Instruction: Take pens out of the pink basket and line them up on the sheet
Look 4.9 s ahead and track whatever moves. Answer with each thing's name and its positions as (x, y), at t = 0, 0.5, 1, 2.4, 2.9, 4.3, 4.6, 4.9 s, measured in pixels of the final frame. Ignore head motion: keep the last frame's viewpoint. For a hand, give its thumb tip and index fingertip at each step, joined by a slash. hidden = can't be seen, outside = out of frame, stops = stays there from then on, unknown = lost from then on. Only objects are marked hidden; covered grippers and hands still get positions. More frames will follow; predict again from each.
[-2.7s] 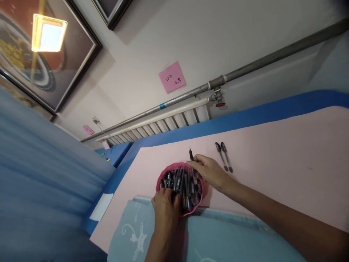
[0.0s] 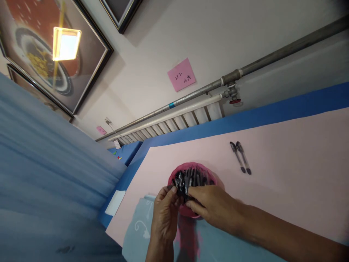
black gel pen: (191, 199) (189, 199) (189, 200) (205, 217) (209, 190) (186, 196) (191, 190) (244, 145)
left hand: (177, 187)/(174, 189) (176, 186)/(177, 188) (180, 188)/(180, 188) (179, 188)/(180, 190) (177, 196)/(178, 196) (177, 187)/(177, 189) (186, 190)/(188, 190) (190, 196)/(189, 195)
right hand: (190, 201)/(194, 206) (187, 201)/(194, 208) (188, 200)/(193, 208) (186, 199)/(190, 211) (194, 174)/(199, 184) (190, 201)/(196, 204) (193, 192)/(192, 187) (240, 147)/(239, 146)

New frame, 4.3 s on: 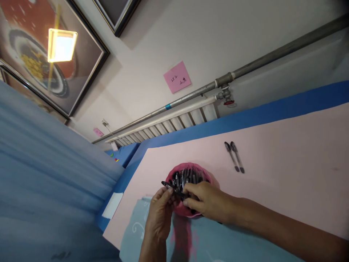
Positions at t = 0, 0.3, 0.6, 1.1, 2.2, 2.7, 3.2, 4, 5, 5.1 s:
black gel pen: (183, 196) (188, 189) (238, 145) (242, 159) (239, 156) stops
thin pen refill: hidden hidden hidden hidden hidden hidden hidden (167, 179) (154, 187) (154, 187)
left hand: (174, 187)/(174, 189) (182, 189)/(184, 190) (186, 195)/(186, 195) (177, 195)/(178, 194) (171, 196)/(172, 192) (176, 199)/(174, 193) (170, 200)/(173, 204) (177, 199)/(175, 196) (163, 190)/(160, 191) (164, 191)/(161, 191)
right hand: (186, 201)/(192, 203) (189, 191)/(189, 187) (234, 147)/(233, 145) (243, 148)/(241, 151) (202, 172)/(201, 175) (202, 173)/(202, 176) (200, 184)/(200, 186) (201, 186)/(198, 185) (186, 202)/(187, 208) (187, 202)/(188, 208)

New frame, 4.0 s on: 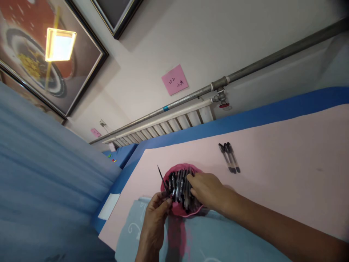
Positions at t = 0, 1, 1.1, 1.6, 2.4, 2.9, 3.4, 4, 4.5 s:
clear-barreled black gel pen: hidden (174, 199) (174, 200) (175, 199) (180, 188) (187, 181) (186, 182) (175, 199) (175, 199)
thin pen refill: (162, 179) (150, 187) (150, 188) (155, 187) hidden hidden hidden hidden hidden
left hand: (172, 199)/(170, 196) (159, 190)/(155, 191) (159, 191)/(156, 191) (165, 193)/(165, 194) (158, 187)/(157, 183) (166, 197)/(170, 194) (167, 195)/(167, 195) (158, 187)/(157, 187) (160, 187)/(159, 187)
right hand: (196, 186)/(193, 185) (181, 201)/(182, 207) (182, 202)/(182, 208) (181, 203)/(184, 207) (181, 192)/(181, 195) (185, 174)/(186, 175) (185, 175)/(185, 177) (180, 205)/(182, 209) (180, 204)/(182, 208)

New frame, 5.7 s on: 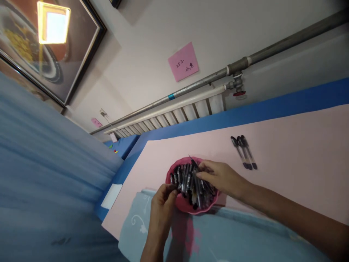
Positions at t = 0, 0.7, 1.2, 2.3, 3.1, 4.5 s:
left hand: (177, 189)/(179, 188) (191, 204)/(190, 206) (179, 193)/(177, 190) (177, 190)/(177, 186) (180, 194)/(175, 187) (180, 188)/(188, 196)
right hand: (198, 173)/(199, 175) (197, 174)/(197, 175) (195, 180)/(196, 182) (195, 173)/(193, 173) (191, 167)/(192, 170) (193, 168)/(193, 169)

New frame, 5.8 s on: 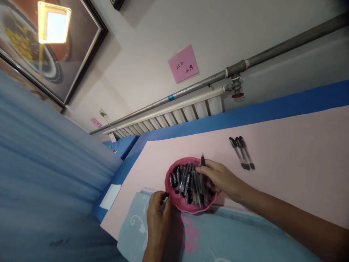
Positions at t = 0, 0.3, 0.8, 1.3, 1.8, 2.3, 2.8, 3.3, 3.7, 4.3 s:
clear-barreled black gel pen: (203, 177) (202, 177) (202, 177) (201, 178) (200, 178) (200, 178) (200, 179) (199, 179) (203, 205) (202, 212)
left hand: (168, 197)/(170, 195) (168, 195)/(171, 192) (172, 190)/(176, 185) (175, 190)/(177, 188) (175, 196)/(179, 197) (174, 191)/(175, 188) (175, 190)/(177, 186) (175, 190)/(178, 186) (171, 181)/(171, 180) (176, 184)/(177, 181)
right hand: (196, 168)/(199, 172) (196, 170)/(194, 171) (195, 170)/(195, 172) (195, 172)/(195, 173) (194, 172)/(196, 175) (194, 173)/(195, 175) (194, 173)/(195, 176) (194, 174)/(195, 176) (191, 192)/(197, 194) (191, 205)/(197, 207)

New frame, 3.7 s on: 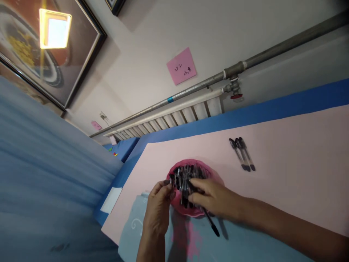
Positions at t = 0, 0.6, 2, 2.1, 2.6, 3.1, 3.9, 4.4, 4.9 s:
clear-barreled black gel pen: (203, 208) (202, 216) (201, 220) (201, 221) (202, 218) (203, 217) (204, 222) (206, 193) (206, 183)
left hand: (171, 184)/(171, 183) (176, 187)/(177, 184) (185, 187)/(184, 187) (184, 187)/(184, 187) (183, 185)/(185, 185) (180, 183)/(187, 184) (183, 188)/(182, 191) (178, 168)/(180, 171) (184, 169)/(180, 169)
right hand: (191, 195)/(198, 197) (191, 208)/(197, 211) (186, 205)/(192, 210) (186, 206)/(194, 210) (187, 205)/(197, 209) (188, 205)/(198, 208) (188, 209)/(196, 211) (192, 180)/(198, 185) (195, 174)/(197, 178)

